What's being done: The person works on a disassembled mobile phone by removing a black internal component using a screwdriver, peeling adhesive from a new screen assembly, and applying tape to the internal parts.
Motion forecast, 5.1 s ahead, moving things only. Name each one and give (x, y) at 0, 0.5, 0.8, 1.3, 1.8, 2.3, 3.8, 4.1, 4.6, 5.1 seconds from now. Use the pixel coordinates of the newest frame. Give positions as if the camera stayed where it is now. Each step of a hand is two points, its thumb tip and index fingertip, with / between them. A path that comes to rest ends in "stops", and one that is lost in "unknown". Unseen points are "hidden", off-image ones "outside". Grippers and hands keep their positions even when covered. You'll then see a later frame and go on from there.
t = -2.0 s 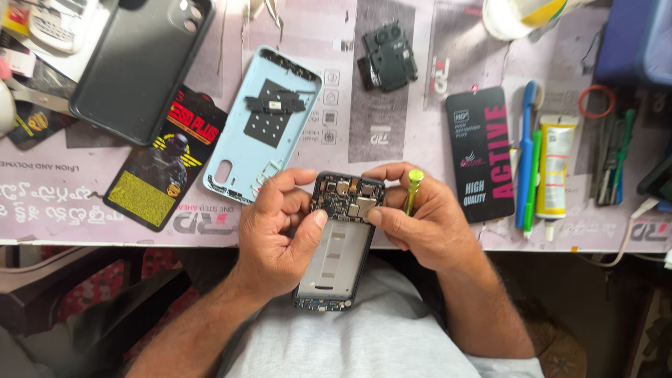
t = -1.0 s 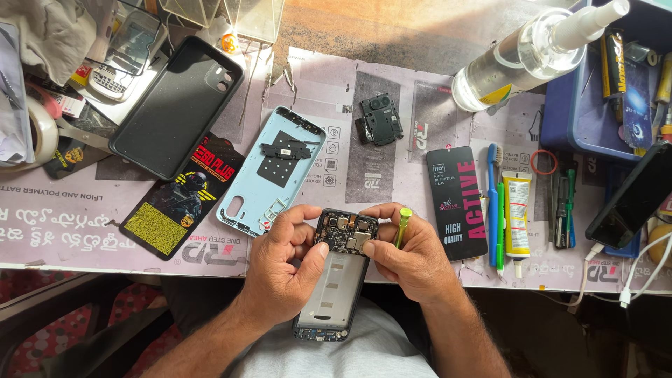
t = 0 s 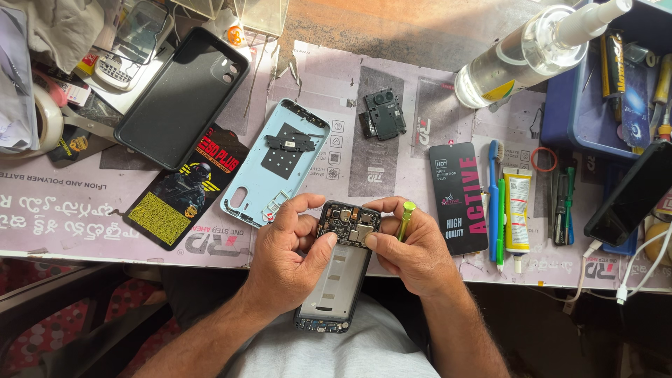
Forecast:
open phone chassis with circuit board: (337, 267) (339, 260) (338, 257) (338, 259) (340, 262) (341, 280) (327, 343) (326, 343) (327, 334) (340, 311)
lime green screwdriver: (405, 222) (408, 215) (407, 212) (406, 211) (407, 213) (410, 227) (402, 293) (399, 287) (396, 278) (410, 262)
left hand: (332, 238)/(322, 198) (334, 233)/(321, 195) (334, 232)/(325, 194) (333, 235)/(325, 195) (331, 235)/(322, 195) (329, 235)/(332, 203) (337, 317)/(336, 274) (338, 317)/(339, 278) (341, 305)/(341, 269) (335, 291)/(339, 250)
right hand: (371, 238)/(367, 212) (373, 233)/(371, 206) (377, 229)/(372, 206) (380, 222)/(373, 212) (378, 225)/(375, 213) (377, 240)/(372, 227) (366, 310)/(358, 287) (369, 303)/(360, 291) (369, 293)/(359, 285) (374, 280)/(371, 267)

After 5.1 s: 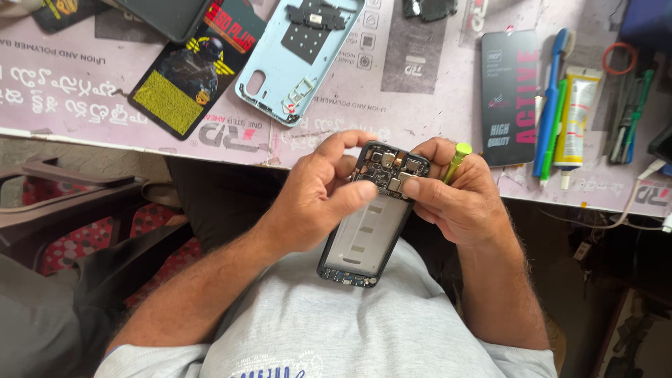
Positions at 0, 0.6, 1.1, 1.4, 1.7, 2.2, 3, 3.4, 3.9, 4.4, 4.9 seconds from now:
open phone chassis with circuit board: (371, 214) (371, 207) (383, 188) (389, 145) (392, 123) (392, 108) (392, 116) stops
lime green screwdriver: (456, 163) (457, 152) (469, 137) (477, 101) (474, 77) (467, 76) (474, 50) (382, 21) (374, 21) (386, 41) (415, 52)
left hand: (368, 189)/(375, 146) (365, 182)/(375, 153) (370, 181)/(349, 126) (387, 226)/(376, 145) (383, 201)/(376, 132) (385, 186)/(373, 127) (396, 194)/(367, 135) (289, 84)/(269, 57) (315, 80)/(299, 70) (341, 84)/(325, 72) (347, 84)/(341, 89)
right hand: (412, 182)/(407, 171) (413, 170)/(410, 160) (423, 155)/(423, 143) (430, 118)/(433, 108) (428, 94)/(433, 87) (425, 90)/(449, 70) (439, 54)/(448, 52) (377, 28)/outside (372, 26)/outside (386, 49)/outside (410, 59)/(467, 9)

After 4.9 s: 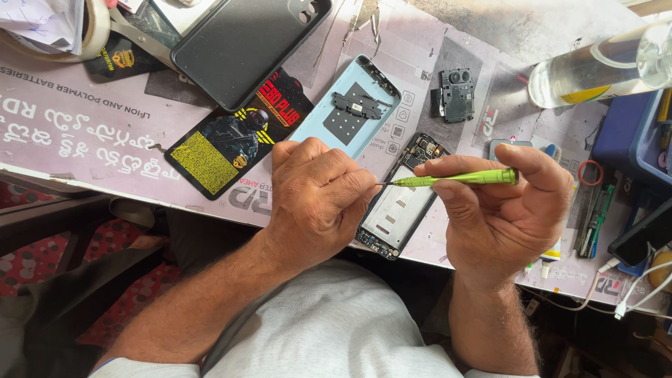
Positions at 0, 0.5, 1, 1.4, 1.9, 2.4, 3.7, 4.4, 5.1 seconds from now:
open phone chassis with circuit board: (404, 197) (404, 197) (398, 210) stops
lime green screwdriver: (452, 178) (493, 178) (474, 190) (466, 187) (464, 185) (456, 184) (444, 184) stops
left hand: (380, 184)/(374, 187) (399, 226)/(401, 184) (414, 136)/(407, 138) (418, 146)/(416, 129) (420, 157)/(415, 126) (418, 147)/(416, 128) (421, 153)/(417, 128) (420, 154)/(414, 130) (421, 160)/(414, 130)
right hand: (446, 183)/(503, 159) (488, 181)/(551, 167) (468, 194)/(522, 180) (461, 191)/(510, 178) (462, 188)/(512, 175) (452, 192)/(496, 173) (453, 195)/(487, 177) (452, 194)/(478, 179) (453, 197)/(476, 179)

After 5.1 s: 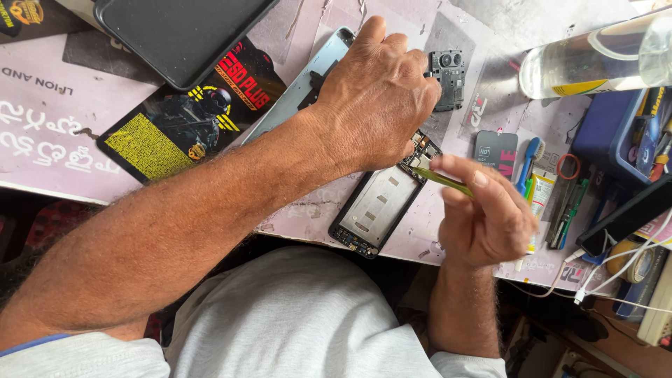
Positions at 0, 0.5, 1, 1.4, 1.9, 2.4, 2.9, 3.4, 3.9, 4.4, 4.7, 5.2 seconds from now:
open phone chassis with circuit board: (385, 194) (384, 194) (385, 193) (388, 218) (393, 185) (394, 188) (395, 192) (395, 192) (395, 192) (408, 194) (398, 179) (395, 177)
lime green screwdriver: (443, 181) (441, 176) (469, 176) (469, 178) (443, 179) (448, 189) (636, 267) (605, 281) (576, 294) stops
left hand: (408, 139)/(403, 105) (408, 137)/(400, 103) (409, 141)/(401, 103) (413, 157)/(418, 127) (374, 262)/(379, 214) (377, 265)/(380, 216) (383, 268)/(371, 216) (377, 242)/(369, 213) (354, 262)/(367, 246) (375, 270)/(380, 249) (376, 270)/(382, 248) (373, 252)/(376, 242)
right hand: (449, 186)/(478, 169) (446, 179)/(470, 167) (458, 172)/(512, 147) (428, 184)/(455, 149) (415, 173)/(431, 135) (419, 172)/(436, 138) (605, 241)/(616, 236) (547, 219)/(566, 214) (442, 208)/(474, 181) (479, 165)/(477, 122) (440, 172)/(460, 121) (486, 176)/(520, 139)

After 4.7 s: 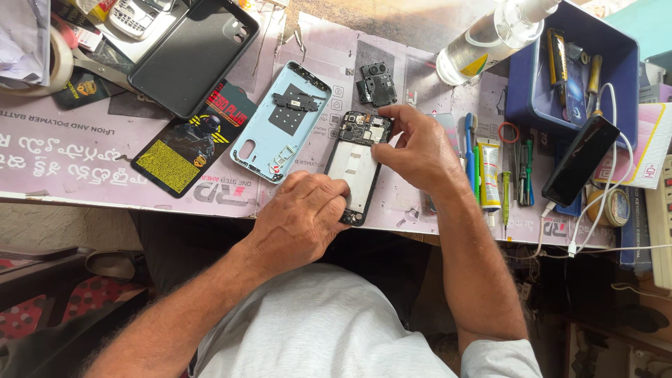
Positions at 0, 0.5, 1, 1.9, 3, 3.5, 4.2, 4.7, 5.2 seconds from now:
open phone chassis with circuit board: (356, 168) (351, 166) (345, 165) (345, 165) (363, 147) (355, 158) (346, 151) (353, 159) (348, 159)
screen assembly with orange flex cable: (446, 131) (446, 131) (446, 131) (474, 166) (553, 229) (562, 220) (512, 207) (522, 202) (523, 196)
left hand: (348, 226)/(344, 203) (345, 216)/(343, 206) (351, 225)/(347, 200) (354, 191)/(329, 156) (366, 184)/(338, 108) (344, 175)/(365, 126) (322, 161)/(359, 126) (329, 172)/(364, 127) (325, 174)/(354, 127)
right hand: (379, 150)/(382, 114) (414, 144)/(429, 113) (440, 174)/(467, 147) (468, 182)/(476, 139) (519, 223)/(476, 174) (536, 220)/(490, 175) (497, 211)/(488, 167) (506, 212)/(496, 154) (490, 210)/(501, 157)

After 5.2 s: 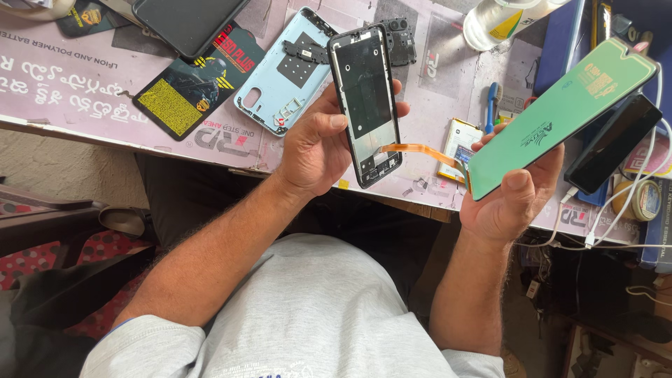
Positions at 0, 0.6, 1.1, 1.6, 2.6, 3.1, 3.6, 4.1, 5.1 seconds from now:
open phone chassis with circuit board: (368, 106) (365, 101) (368, 103) (396, 116) (422, 152) stops
screen assembly with orange flex cable: (559, 121) (547, 131) (561, 132) (543, 141) (456, 143) (404, 105) (379, 187) (377, 218) (379, 215)
left hand: (343, 123)/(378, 79) (342, 128)/(372, 70) (344, 130)/(376, 75) (380, 137)/(385, 91) (446, 160)/(442, 136) (384, 113)/(377, 103) (321, 159)/(345, 128) (375, 222)/(389, 209) (370, 219)/(379, 208)
right hand: (516, 175)/(535, 122) (510, 183)/(525, 137) (550, 187)/(515, 138) (558, 198)/(504, 153) (495, 184)/(442, 142) (443, 191)/(403, 144) (426, 187)/(416, 170) (405, 223)/(407, 218) (390, 223)/(393, 222)

